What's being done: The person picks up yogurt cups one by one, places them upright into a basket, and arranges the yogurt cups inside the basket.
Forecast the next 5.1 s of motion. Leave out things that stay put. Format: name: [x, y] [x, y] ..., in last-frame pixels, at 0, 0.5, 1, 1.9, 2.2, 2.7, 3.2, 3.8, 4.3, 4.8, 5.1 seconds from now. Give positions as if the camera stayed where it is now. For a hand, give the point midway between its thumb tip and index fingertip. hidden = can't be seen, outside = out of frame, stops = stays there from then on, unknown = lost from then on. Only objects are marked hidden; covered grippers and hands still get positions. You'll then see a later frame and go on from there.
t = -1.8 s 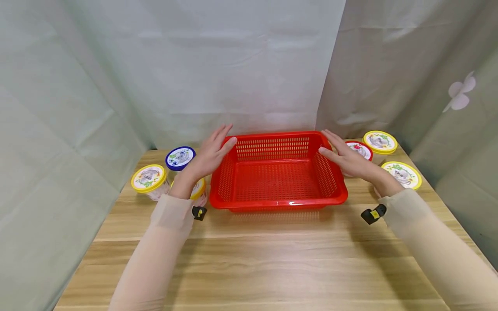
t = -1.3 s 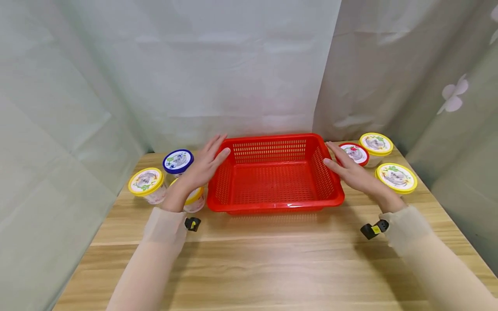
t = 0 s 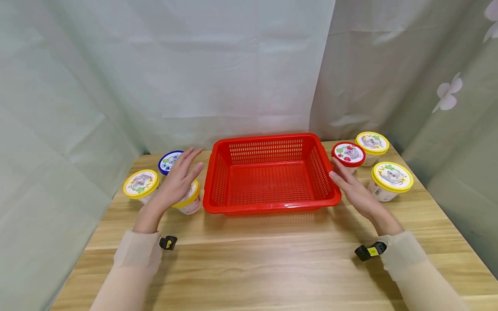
left hand: [193, 157] [181, 166] [172, 172] [168, 178] [170, 179] [174, 184] [178, 192] stops
right hand: [324, 165] [324, 167] [323, 168] [323, 173] stops

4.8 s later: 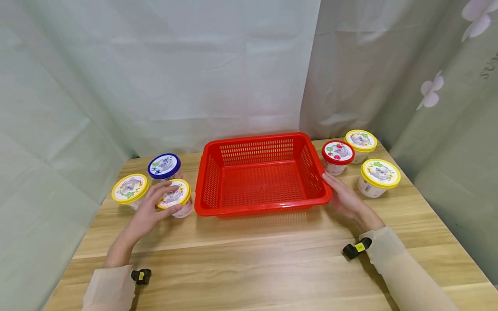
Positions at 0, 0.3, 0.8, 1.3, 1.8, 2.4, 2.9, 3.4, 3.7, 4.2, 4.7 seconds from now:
yogurt cup with yellow lid: [176, 199] [176, 199] [176, 199] [176, 198] [175, 194] [173, 187] [175, 175] [174, 170] [175, 166] [182, 164] [187, 159]
left hand: [170, 200] [170, 198] [170, 199] [170, 197] [167, 192] [165, 185] [165, 173] [165, 169] [166, 166] [172, 162] [178, 158]

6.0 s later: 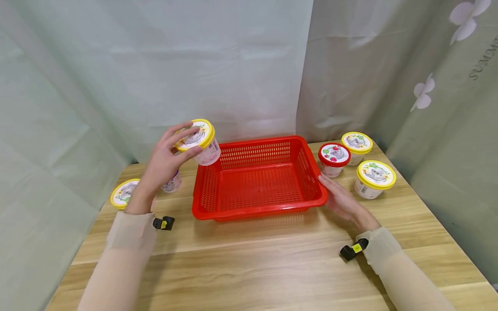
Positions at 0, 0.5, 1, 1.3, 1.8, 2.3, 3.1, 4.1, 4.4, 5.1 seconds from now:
yogurt cup with yellow lid: [200, 143] [213, 136] [226, 133] [236, 131] [254, 132] [269, 137] [284, 141] [285, 159] [284, 163] [282, 164]
left hand: [191, 140] [204, 133] [218, 128] [229, 127] [250, 128] [268, 134] [282, 138] [286, 158] [284, 161] [280, 165]

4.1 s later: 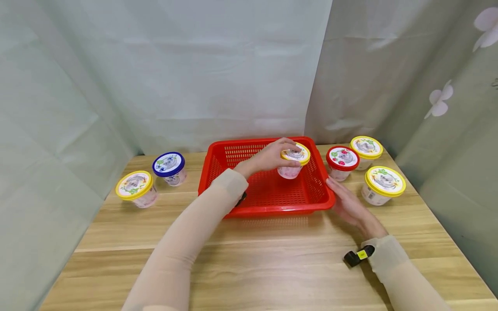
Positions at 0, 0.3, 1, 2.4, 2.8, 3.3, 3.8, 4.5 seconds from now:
left hand: [293, 159] [291, 162] [287, 165] [290, 164] [290, 164] [288, 162] [286, 154] [277, 150]

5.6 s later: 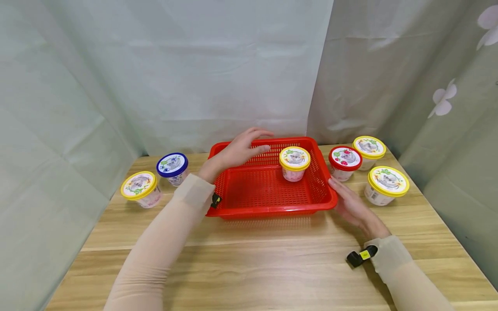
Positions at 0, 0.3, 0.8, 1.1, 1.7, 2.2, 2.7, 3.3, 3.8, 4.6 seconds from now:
left hand: [264, 143] [262, 140] [251, 137] [239, 137] [223, 140] [210, 144] [196, 152] [177, 156] [163, 163] [147, 170]

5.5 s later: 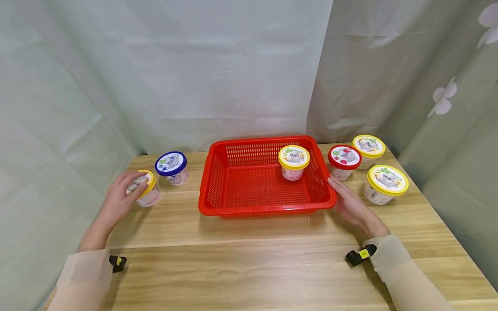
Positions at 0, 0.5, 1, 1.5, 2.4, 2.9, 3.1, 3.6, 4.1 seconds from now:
yogurt cup with yellow lid: [142, 188] [142, 188] [142, 188] [143, 188] [143, 185] [144, 177] [146, 175] [146, 172] [151, 167]
left hand: [136, 179] [137, 185] [136, 187] [135, 186] [135, 181] [135, 175] [137, 173] [137, 171] [141, 166]

